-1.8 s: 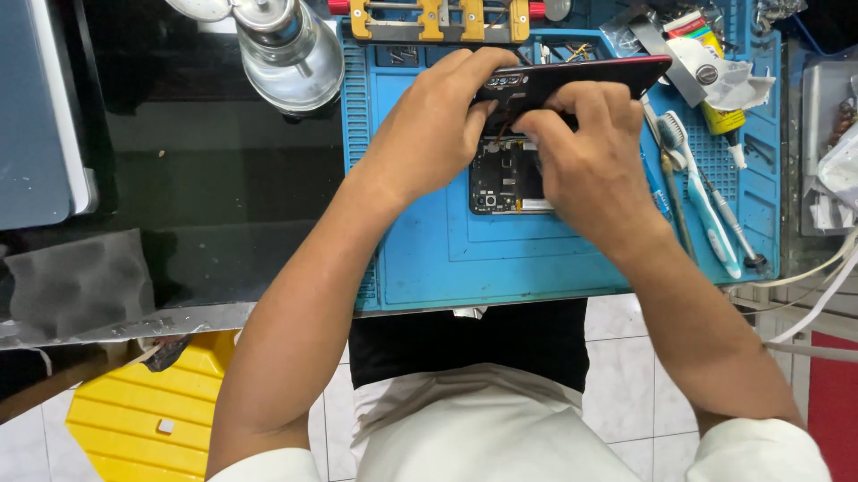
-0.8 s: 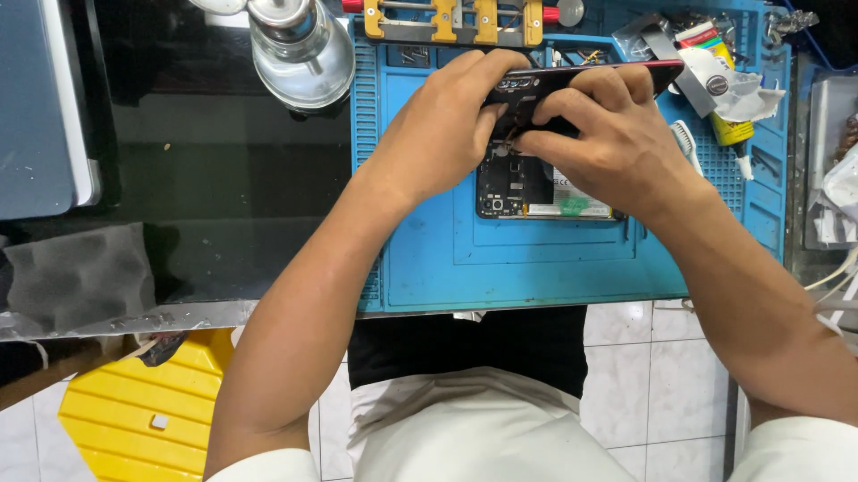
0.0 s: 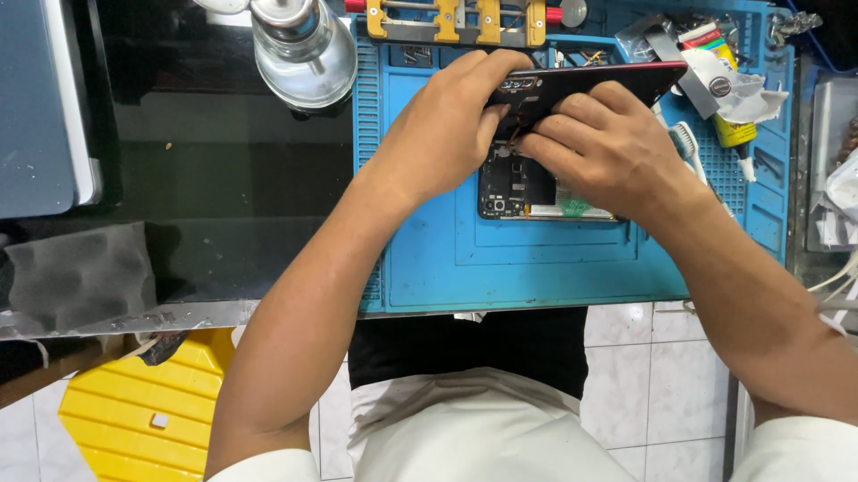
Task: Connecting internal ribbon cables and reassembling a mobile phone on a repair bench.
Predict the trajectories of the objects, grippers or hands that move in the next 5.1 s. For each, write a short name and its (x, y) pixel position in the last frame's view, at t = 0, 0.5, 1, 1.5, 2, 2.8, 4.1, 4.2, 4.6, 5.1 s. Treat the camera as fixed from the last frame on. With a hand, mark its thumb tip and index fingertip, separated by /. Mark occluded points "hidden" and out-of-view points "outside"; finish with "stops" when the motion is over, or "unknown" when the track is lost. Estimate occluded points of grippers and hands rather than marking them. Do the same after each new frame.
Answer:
red and black phone back cover: (582, 88) (583, 88) (589, 100) (597, 113) (585, 142) (578, 157) (576, 153) (577, 151) (588, 149) (590, 150)
yellow T-7000 glue tube: (723, 91) (723, 91) (723, 91) (723, 91) (723, 91) (723, 91) (723, 91) (723, 91) (723, 91) (813, 33)
flat lobed metal pry tool: (719, 86) (719, 86) (719, 86) (719, 86) (719, 86) (719, 86) (719, 86) (719, 86) (719, 86) (727, 30)
flat black strip: (684, 76) (684, 76) (684, 76) (684, 76) (684, 76) (684, 76) (684, 76) (684, 76) (684, 76) (711, 43)
left hand: (500, 109)/(528, 70) (500, 111)/(527, 72) (504, 113)/(532, 80) (507, 130)/(537, 113) (493, 146)/(527, 131) (462, 172)/(521, 166) (470, 150)/(511, 131) (476, 165)/(521, 125) (511, 192)/(534, 152) (512, 192)/(535, 152)
right hand: (527, 129)/(527, 140) (530, 141)/(536, 141) (616, 121)/(622, 127) (679, 138)/(681, 130) (685, 146)/(688, 147) (672, 144)/(684, 149) (647, 178)/(617, 143) (645, 178)/(619, 141) (696, 131)/(721, 59) (727, 71)/(733, 14)

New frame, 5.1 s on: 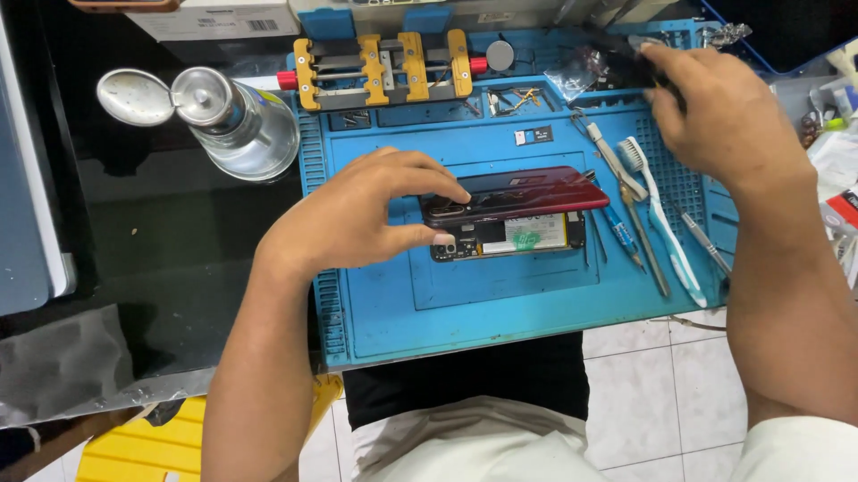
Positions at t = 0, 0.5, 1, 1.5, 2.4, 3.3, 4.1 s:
yellow T-7000 glue tube: (688, 64) (729, 37) hidden hidden hidden (711, 114) (711, 114)
flat lobed metal pry tool: (649, 56) (689, 47) (705, 48) hidden hidden (684, 79) (684, 79)
flat black strip: (635, 70) (703, 24) (659, 38) (618, 51) hidden (672, 43) (672, 43)
crumpled white tissue: (698, 112) (709, 106) (711, 102) (747, 102) stops
right hand: (655, 94)/(652, 41) (731, 54)/(719, 7) (729, 44)/outside (610, 82)/(579, 55) (618, 53)/(619, 42) (521, 103)/(494, 106) (545, 102)/(513, 95)

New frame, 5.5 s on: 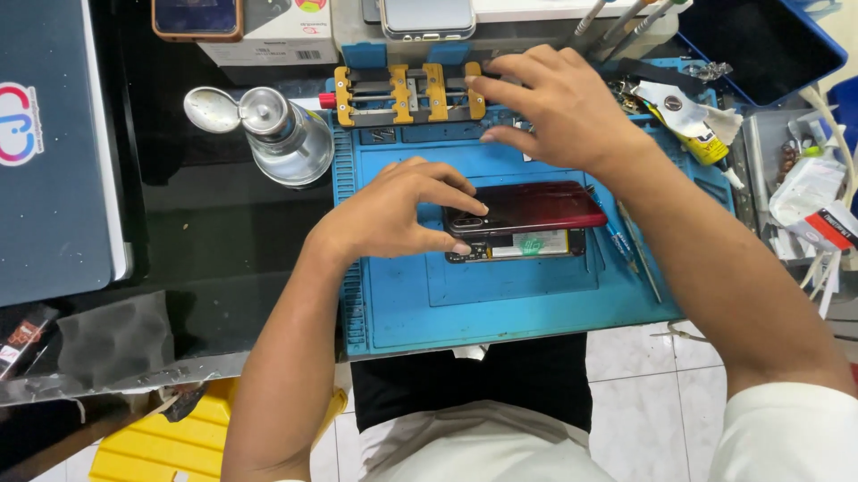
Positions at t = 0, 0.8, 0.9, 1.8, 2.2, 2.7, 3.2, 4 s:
red and black phone back cover: (524, 209) (524, 209) (524, 209) (532, 209) (536, 207) (537, 209) (534, 185) (525, 176)
yellow T-7000 glue tube: (694, 131) (694, 131) (694, 131) (718, 120) (727, 116) (740, 165) (711, 164) (711, 164)
flat lobed metal pry tool: (673, 103) (673, 103) (673, 103) (689, 99) (696, 97) (685, 136) (666, 164) (666, 164)
flat black strip: (662, 75) (662, 75) (662, 75) (670, 64) (673, 60) (712, 155) (667, 77) (645, 70)
left hand: (463, 252)/(486, 215) (463, 254)/(487, 217) (465, 255)/(487, 218) (469, 253)/(492, 215) (475, 251)/(494, 214) (472, 249)/(496, 212) (471, 200)/(489, 180) (467, 187)/(479, 171)
right hand: (487, 136)/(474, 83) (485, 99)/(467, 67) (484, 109)/(468, 74) (587, 120)/(583, 92) (716, 129)/(707, 80) (723, 180)/(704, 133) (679, 111)/(680, 80) (668, 78)/(658, 68)

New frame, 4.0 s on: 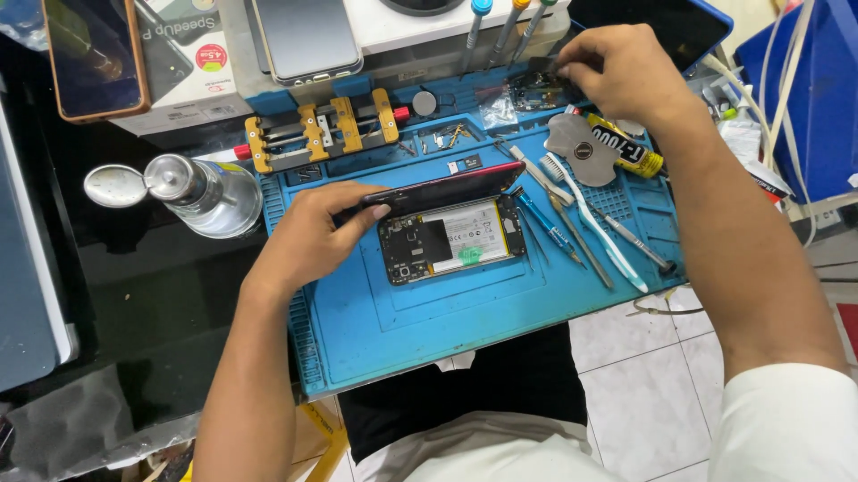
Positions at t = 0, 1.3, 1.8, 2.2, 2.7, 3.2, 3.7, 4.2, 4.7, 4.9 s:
flat black strip: (547, 66) (522, 76) (537, 70) (568, 71) (563, 70) (572, 42) (582, 48) (538, 87) stops
crumpled white tissue: (630, 127) (630, 127) (630, 127) (630, 127) (630, 127) (630, 127) (630, 127) (628, 112) (647, 122) (648, 127)
small clear plastic bag: (497, 108) (483, 91) (486, 66) stops
right hand: (568, 69)/(559, 61) (539, 76)/(526, 65) (553, 95)/(540, 70) (598, 64)/(574, 55) (587, 58)/(561, 48) (602, 42)/(594, 32) (584, 56)/(569, 39) (640, 105)/(632, 87) (705, 111)/(677, 115) (661, 61)/(646, 40)

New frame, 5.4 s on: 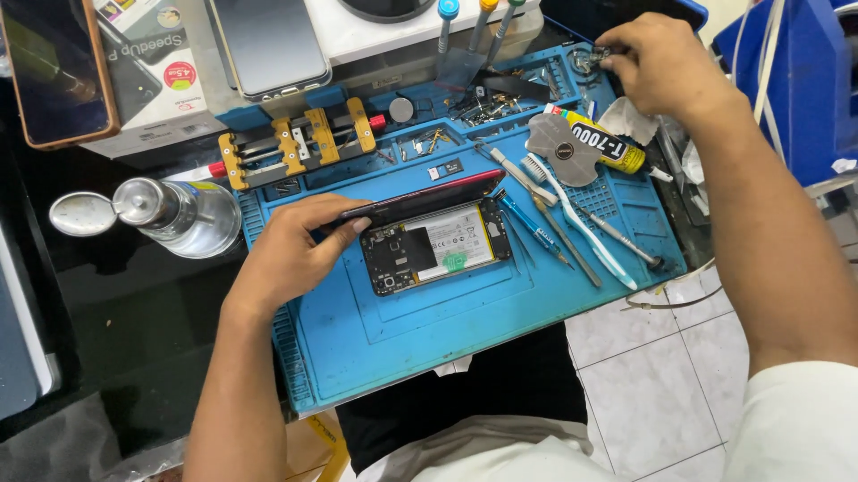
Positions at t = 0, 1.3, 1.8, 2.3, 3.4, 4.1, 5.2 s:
tiny metal connector bracket: hidden hidden hidden hidden (646, 22) (566, 163) (362, 207)
left hand: (366, 224)/(380, 205) (362, 224)/(378, 205) (361, 223)/(375, 204) (361, 223)/(375, 204) (361, 220)/(377, 202) (361, 220)/(375, 203) (349, 210)/(364, 214)
right hand: (607, 59)/(602, 40) (591, 52)/(590, 44) (587, 54)/(591, 57) (608, 41)/(603, 39) (647, 20)/(644, 30) (580, 164)/(600, 157) (401, 228)/(367, 206)

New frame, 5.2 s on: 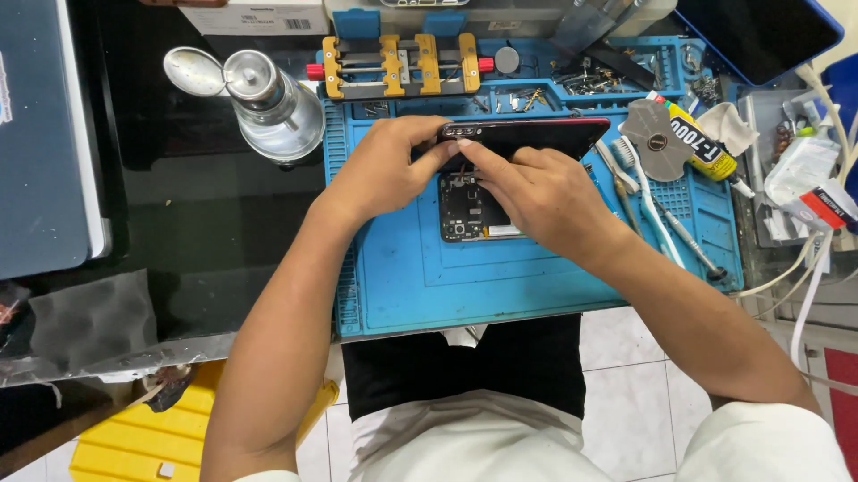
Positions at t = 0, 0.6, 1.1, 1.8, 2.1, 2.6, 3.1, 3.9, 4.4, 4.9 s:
tiny metal connector bracket: (463, 145) (480, 182) (474, 177) (487, 183) (474, 178) (477, 174) (473, 173) (489, 185) (513, 180) (508, 146)
left hand: (453, 143)/(466, 151) (451, 148)/(467, 147) (451, 149)/(469, 145) (450, 149)/(470, 145) (450, 149)/(468, 148) (450, 148)/(467, 151) (452, 150)/(468, 151) (452, 150)/(470, 142) (449, 148)/(478, 108) (465, 149)/(492, 121)
right hand: (492, 177)/(470, 144) (488, 190)/(487, 183) (480, 183)/(481, 181) (496, 188)/(493, 185) (487, 182)/(489, 184) (484, 174)/(491, 178) (485, 175)/(493, 181) (500, 176)/(490, 186) (525, 179)/(511, 181) (517, 146)/(511, 155)

